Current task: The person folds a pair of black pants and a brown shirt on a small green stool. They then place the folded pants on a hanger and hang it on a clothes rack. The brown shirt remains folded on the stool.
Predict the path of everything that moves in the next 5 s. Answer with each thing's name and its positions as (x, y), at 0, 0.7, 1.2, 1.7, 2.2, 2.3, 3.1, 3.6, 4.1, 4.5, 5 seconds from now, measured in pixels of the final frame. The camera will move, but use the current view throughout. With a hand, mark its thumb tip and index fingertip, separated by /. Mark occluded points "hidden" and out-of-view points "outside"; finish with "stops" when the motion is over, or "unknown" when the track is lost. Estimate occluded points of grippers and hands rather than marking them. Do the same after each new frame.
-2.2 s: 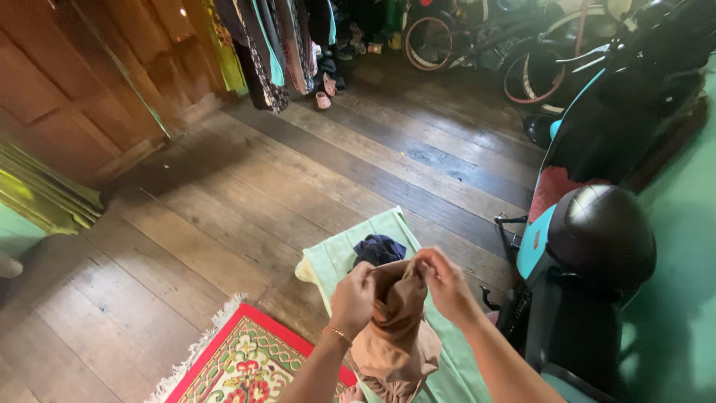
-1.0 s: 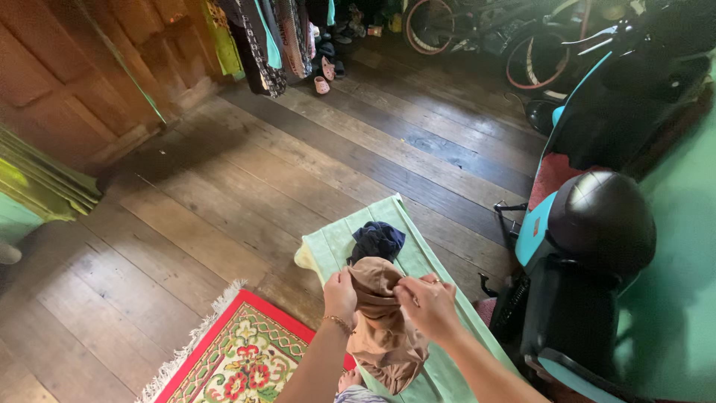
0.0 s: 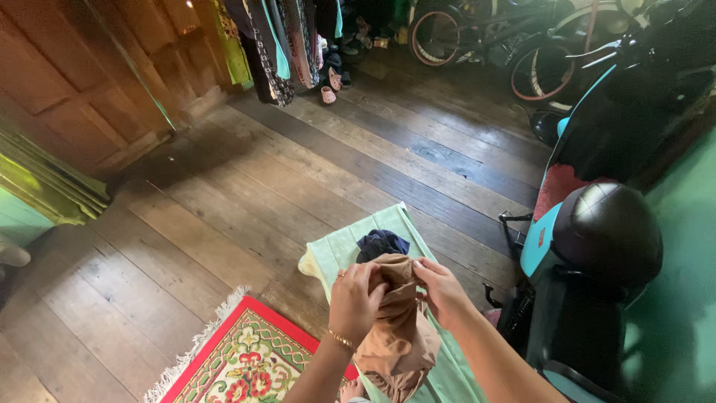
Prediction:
light brown garment: (396, 330) (393, 336) (395, 317) (400, 304) (394, 307) (391, 315) (390, 313) (392, 316) (395, 316) (393, 322) (390, 328)
left hand: (381, 286)/(376, 274) (377, 276)/(375, 278) (400, 291)/(381, 242) (377, 299)/(365, 286) (364, 250)/(357, 235) (382, 244)/(376, 226) (360, 241)/(378, 239) (374, 243)/(377, 241) (386, 263)/(391, 254) (367, 251)/(373, 255) (359, 251)/(368, 251)
right hand: (416, 266)/(407, 268) (409, 301)/(405, 293) (417, 259)/(415, 256) (442, 235)/(445, 230) (427, 240)/(429, 239) (417, 253)/(417, 249) (418, 276)/(413, 267) (432, 243)/(422, 242) (431, 244)/(419, 247) (416, 251)/(414, 244) (409, 291)/(405, 285)

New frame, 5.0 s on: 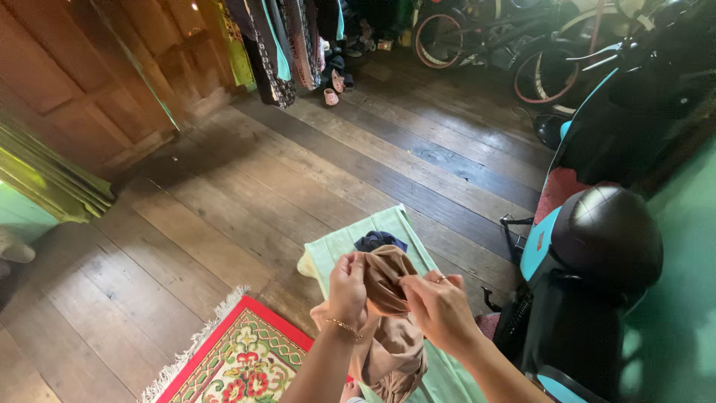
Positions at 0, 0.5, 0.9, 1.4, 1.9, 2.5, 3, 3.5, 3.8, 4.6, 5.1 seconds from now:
light brown garment: (387, 331) (389, 328) (394, 329) (388, 326) (394, 311) (391, 310) (391, 326) (390, 315) (389, 320) (386, 319) (390, 333)
left hand: (357, 253)/(366, 254) (376, 250)/(381, 254) (400, 281)/(394, 255) (380, 263)/(378, 256) (394, 280)/(366, 230) (381, 278)/(368, 247) (395, 249)/(403, 246) (358, 234)/(378, 232) (358, 232)/(378, 233) (352, 245)/(364, 248) (406, 272)/(410, 267)
right hand: (405, 295)/(402, 288) (410, 272)/(412, 273) (434, 242)/(435, 250) (417, 269)/(410, 261) (425, 236)/(425, 235) (459, 221)/(453, 225) (424, 250)/(425, 241) (438, 245)/(437, 242) (421, 262)/(428, 256) (440, 243)/(445, 237) (422, 275)/(420, 270)

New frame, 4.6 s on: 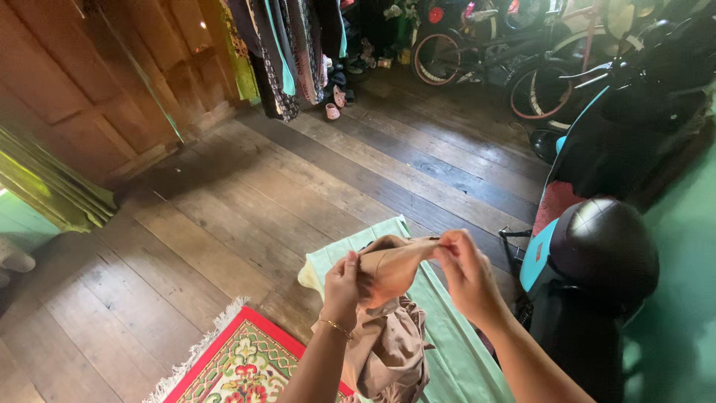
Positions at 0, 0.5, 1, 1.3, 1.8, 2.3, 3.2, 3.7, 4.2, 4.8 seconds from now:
light brown garment: (385, 325) (388, 337) (383, 325) (377, 309) (374, 325) (385, 304) (408, 303) (402, 316) (392, 306) (383, 309)
left hand: (352, 251)/(364, 255) (405, 278)/(408, 272) (373, 260)/(359, 235) (373, 318)/(340, 277) (379, 383)/(379, 378) (373, 290)/(370, 281) (374, 241)/(366, 225) (384, 346)/(373, 341) (377, 337)/(373, 318) (360, 334)/(359, 310)
right hand: (438, 250)/(443, 244) (420, 281)/(419, 276) (418, 249)/(435, 248) (399, 242)/(403, 225) (422, 325)/(419, 318) (397, 318)/(423, 294) (450, 295)/(441, 295) (458, 311)/(444, 312) (423, 318)/(415, 301) (411, 321)/(405, 312)

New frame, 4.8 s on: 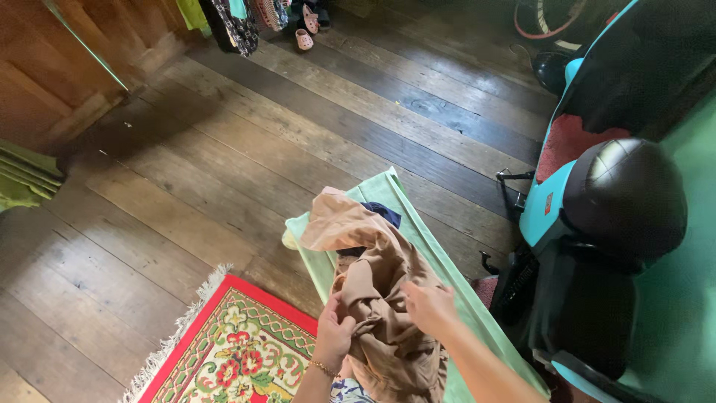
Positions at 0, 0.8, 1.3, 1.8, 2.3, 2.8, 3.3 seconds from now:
light brown garment: (377, 289) (385, 281) (396, 286) (394, 290) (389, 292) (384, 300) (376, 285)
left hand: (353, 318)/(350, 290) (333, 296)/(328, 299) (384, 291)/(380, 277) (367, 280)/(369, 281) (375, 284)/(375, 286) (369, 280)/(371, 273) (386, 308)/(384, 294)
right hand: (409, 301)/(401, 289) (431, 280)/(428, 277) (433, 297)/(433, 296) (469, 292)/(466, 285) (414, 303)/(414, 299) (423, 321)/(420, 316) (412, 343)/(407, 339)

